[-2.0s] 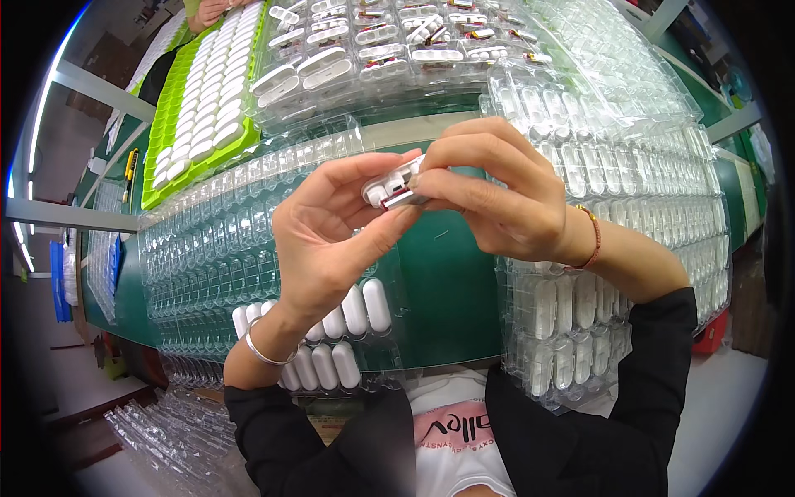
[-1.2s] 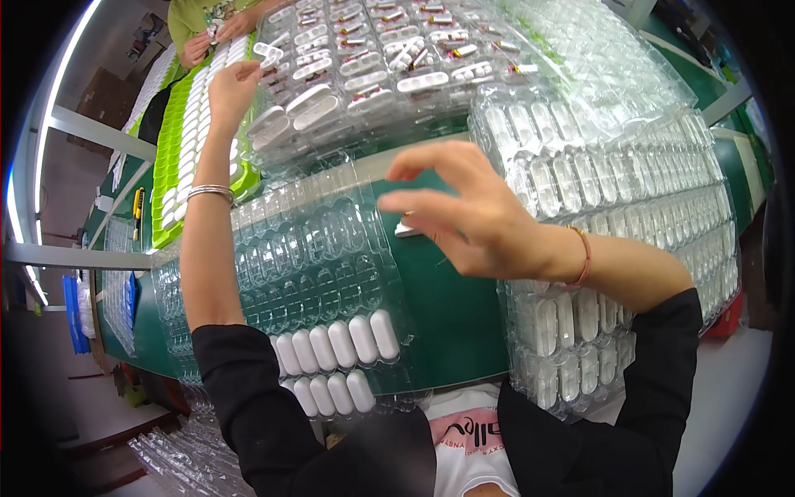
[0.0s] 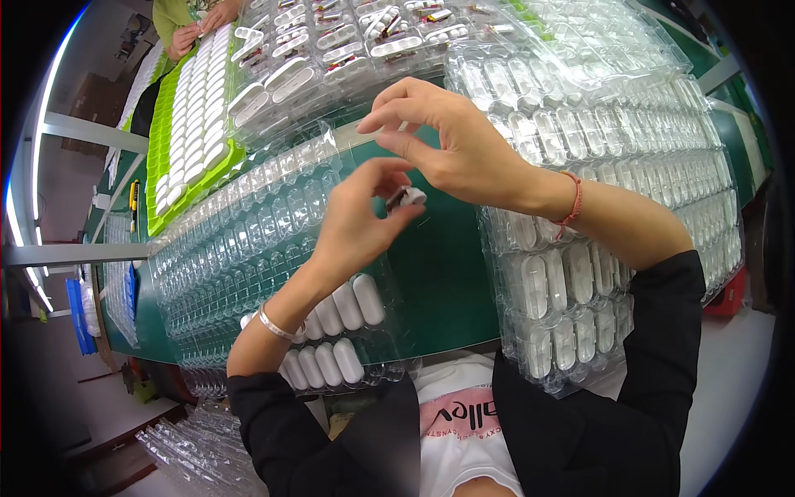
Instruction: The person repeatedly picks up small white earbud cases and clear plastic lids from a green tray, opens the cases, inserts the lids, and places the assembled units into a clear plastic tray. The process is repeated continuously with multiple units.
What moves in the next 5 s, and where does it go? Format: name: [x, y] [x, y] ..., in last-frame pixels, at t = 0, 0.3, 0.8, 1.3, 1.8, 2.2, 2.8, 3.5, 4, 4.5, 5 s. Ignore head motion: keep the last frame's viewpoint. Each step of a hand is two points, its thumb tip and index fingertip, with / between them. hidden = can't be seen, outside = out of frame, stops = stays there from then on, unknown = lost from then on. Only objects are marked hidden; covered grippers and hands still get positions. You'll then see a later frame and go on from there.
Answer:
white earbud case insert with battery and red circuit board: [405, 199] [336, 179] [341, 174] [353, 189] [362, 193] [338, 174] [326, 191] [325, 195] [321, 199] [320, 201] [310, 193]
left hand: [415, 208]/[405, 173] [336, 203]/[310, 143] [355, 196]/[339, 158] [356, 215]/[339, 183] [368, 215]/[347, 195] [351, 201]/[321, 175] [351, 214]/[317, 184] [356, 218]/[325, 186] [361, 222]/[326, 188] [361, 222]/[326, 188] [353, 222]/[310, 190]
right hand: [385, 135]/[369, 129] [361, 166]/[337, 181] [370, 190]/[362, 160] [374, 201]/[368, 180] [383, 195]/[395, 180] [371, 165]/[367, 129] [387, 177]/[361, 169] [384, 184]/[362, 171] [388, 183]/[362, 168] [386, 185]/[362, 174] [373, 184]/[344, 143]

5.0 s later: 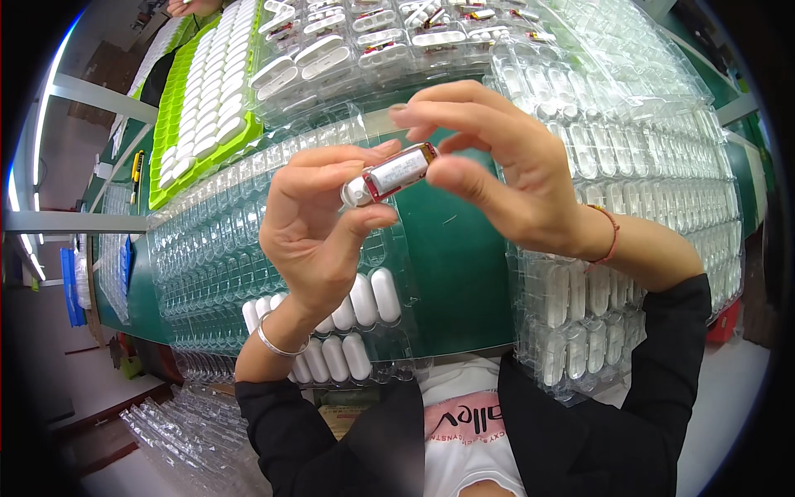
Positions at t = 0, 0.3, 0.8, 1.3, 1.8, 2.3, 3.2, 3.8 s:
white earbud case insert with battery and red circuit board: [389, 175] [392, 160] [259, 16] hidden hidden hidden hidden hidden
white earbud case body: [250, 316] [250, 316] [250, 316] [250, 316] [250, 316] [250, 316] [235, 295] [398, 262]
left hand: [397, 214]/[355, 174] [399, 197]/[368, 150] [269, 14]/[254, 15] [282, 3]/[281, 0] [352, 151]/[363, 161] [268, 204]/[284, 211] [246, 306]/[223, 284] [391, 267]/[380, 238]
right hand: [425, 175]/[403, 127] [425, 165]/[404, 139] [415, 154]/[399, 128] [432, 122]/[410, 88] [728, 144]/[727, 143] [716, 154]/[719, 156] [440, 190]/[416, 161] [435, 218]/[417, 184]

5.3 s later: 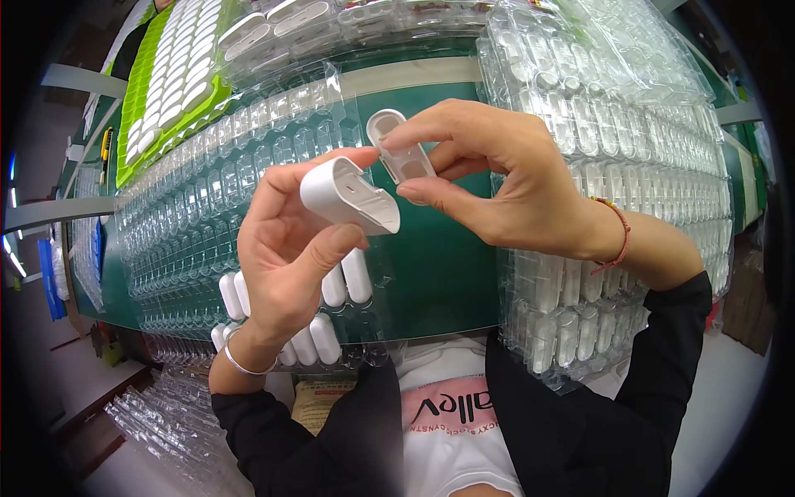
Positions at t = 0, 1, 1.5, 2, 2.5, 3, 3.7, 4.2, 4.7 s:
white earbud case body: [348, 196] [365, 184] [376, 181] [382, 186] [375, 201] [318, 97] [248, 26] [255, 15] [255, 15]
white earbud case lid: [401, 152] [403, 153] [400, 137] [402, 138] [394, 147] [324, 47] [241, 13] [251, 3] [251, 3]
white earbud case body: [230, 296] [230, 296] [230, 296] [230, 296] [230, 296] [230, 296] [230, 296] [214, 279] [394, 179]
left hand: [352, 225]/[331, 160] [358, 207]/[349, 161] [379, 209]/[359, 168] [389, 220]/[363, 173] [380, 232]/[367, 174] [323, 126]/[316, 90] [213, 267]/[206, 257] [219, 294]/[197, 272] [375, 199]/[384, 165]
right hand: [414, 187]/[396, 143] [418, 178]/[401, 145] [421, 175]/[414, 158] [428, 175]/[420, 166] [428, 181]/[427, 175] [380, 134]/[359, 88] [265, 16]/[266, 12] outside [725, 162]/[724, 159]

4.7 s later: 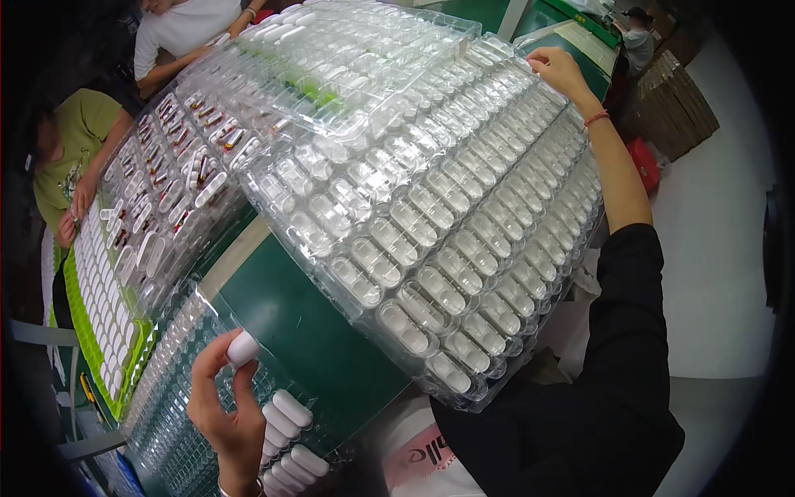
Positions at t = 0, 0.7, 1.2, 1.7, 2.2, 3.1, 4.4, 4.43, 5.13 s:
white earbud case body: [242, 349] [257, 346] [269, 330] [226, 343] [241, 336] [236, 334] [258, 335] [259, 336] [144, 371]
white earbud case lid: hidden hidden [397, 160] [224, 327] [237, 318] [236, 315] [242, 311] [243, 311] [120, 372]
left hand: [247, 363]/[232, 345] [262, 362]/[248, 342] [275, 347]/[255, 312] [244, 347]/[224, 315] [264, 347]/[237, 316] [248, 342]/[236, 312] [269, 346]/[259, 322] [270, 346]/[259, 322] [168, 363]/[158, 342]
right hand: [522, 65]/[521, 63] [479, 53]/[480, 48] [415, 146]/[385, 142] [283, 314]/[256, 292] [287, 320]/[260, 300] [287, 309]/[260, 293] [296, 314]/[293, 308] [297, 314]/[294, 309] [184, 350]/[175, 342]

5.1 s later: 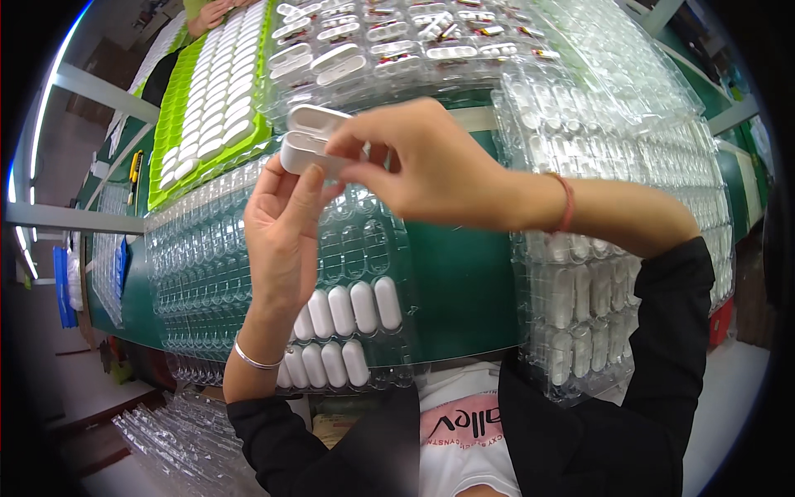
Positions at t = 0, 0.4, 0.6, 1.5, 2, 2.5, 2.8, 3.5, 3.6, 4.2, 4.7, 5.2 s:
white earbud case body: [313, 155] [276, 85] [286, 86] [286, 77] hidden hidden hidden [294, 81] stops
white earbud case lid: [318, 121] [273, 68] [283, 71] [286, 63] hidden hidden hidden [292, 69] stops
white earbud case body: hidden [282, 319] [282, 319] [271, 303] [355, 262] [399, 272] [403, 272] [509, 210] [508, 205] [479, 211] [478, 214] [476, 204]
white earbud case lid: hidden hidden hidden hidden hidden hidden hidden [574, 207] [561, 214] [529, 190] [526, 193] [523, 190]
left hand: [309, 173]/[304, 145] [243, 269]/[233, 254] [273, 322]/[261, 309] [277, 313]/[262, 300] [354, 280]/[349, 257] [394, 285]/[393, 263] [395, 286]/[399, 261] [514, 227]/[507, 183] [515, 221]/[507, 178] [484, 241]/[471, 188] [482, 243]/[467, 191] [482, 227]/[467, 181]
right hand: [350, 171]/[340, 157] [310, 82]/[296, 80] [316, 85]/[304, 85] [300, 87]/[296, 85] [711, 80]/[709, 78] [695, 132]/[694, 128] [699, 132]/[699, 129] [600, 207]/[564, 199] [583, 216]/[546, 202] [528, 227]/[517, 186] [524, 228]/[515, 193] [525, 221]/[515, 188]

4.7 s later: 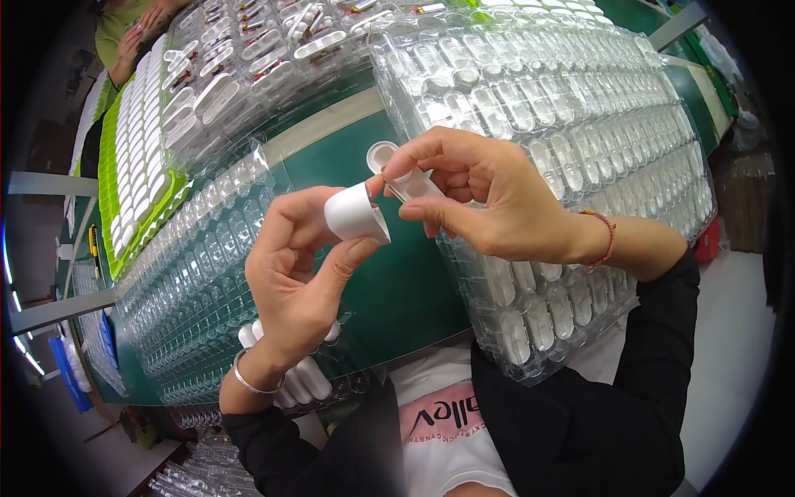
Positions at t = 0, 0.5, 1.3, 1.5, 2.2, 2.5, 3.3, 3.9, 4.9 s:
white earbud case body: [356, 215] [348, 206] [374, 206] [373, 207] [372, 215] [373, 215] [324, 206] [215, 68] [225, 79]
white earbud case lid: [402, 175] [399, 172] [396, 169] [390, 161] [386, 172] [382, 175] [322, 162] [204, 55] [220, 68]
left hand: [367, 245]/[337, 194] [356, 231]/[334, 183] [368, 227]/[355, 190] [368, 231]/[355, 193] [381, 240]/[360, 208] [381, 242]/[360, 207] [309, 226]/[301, 194] [224, 274]/[212, 248] [211, 65]/[218, 57]
right hand: [410, 216]/[389, 179] [410, 206]/[389, 173] [413, 200]/[395, 176] [409, 202]/[397, 181] [414, 212]/[402, 198] [415, 210]/[401, 202] [355, 211]/[325, 190] [222, 56]/[218, 57] [304, 89]/[309, 90]

